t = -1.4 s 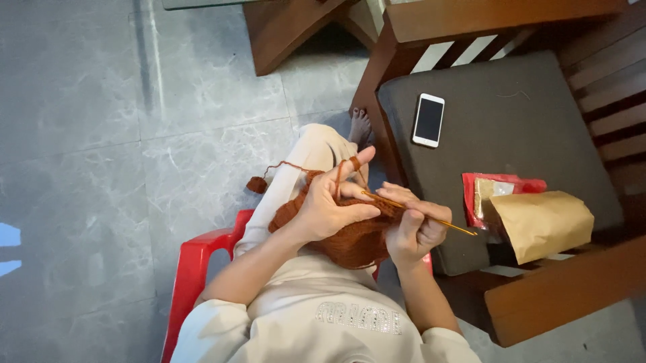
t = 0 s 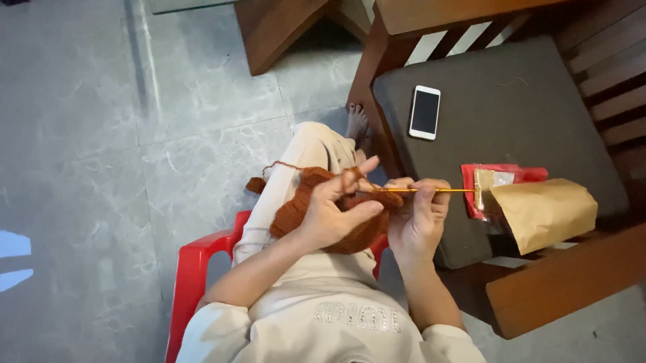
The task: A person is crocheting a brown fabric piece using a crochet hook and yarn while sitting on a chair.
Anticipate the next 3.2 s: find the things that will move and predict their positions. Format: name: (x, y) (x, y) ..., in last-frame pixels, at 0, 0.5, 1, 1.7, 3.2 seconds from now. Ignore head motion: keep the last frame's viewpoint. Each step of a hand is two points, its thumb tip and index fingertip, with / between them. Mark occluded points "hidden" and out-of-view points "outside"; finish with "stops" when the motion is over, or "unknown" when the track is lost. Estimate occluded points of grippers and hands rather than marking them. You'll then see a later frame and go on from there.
gold crochet hook: (422, 190) (402, 214) (397, 210) (424, 222) (417, 197)
brown crocheted fabric piece: (338, 217) (334, 213) (343, 227) (345, 233) (335, 216)
left hand: (383, 208)/(374, 163) (381, 202)/(369, 160) (377, 198)/(366, 153) (372, 201)/(368, 161) (385, 205)/(387, 162)
right hand: (430, 189)/(418, 193) (385, 212)/(387, 204) (385, 215)/(385, 207) (418, 223)/(412, 214) (407, 194)/(403, 192)

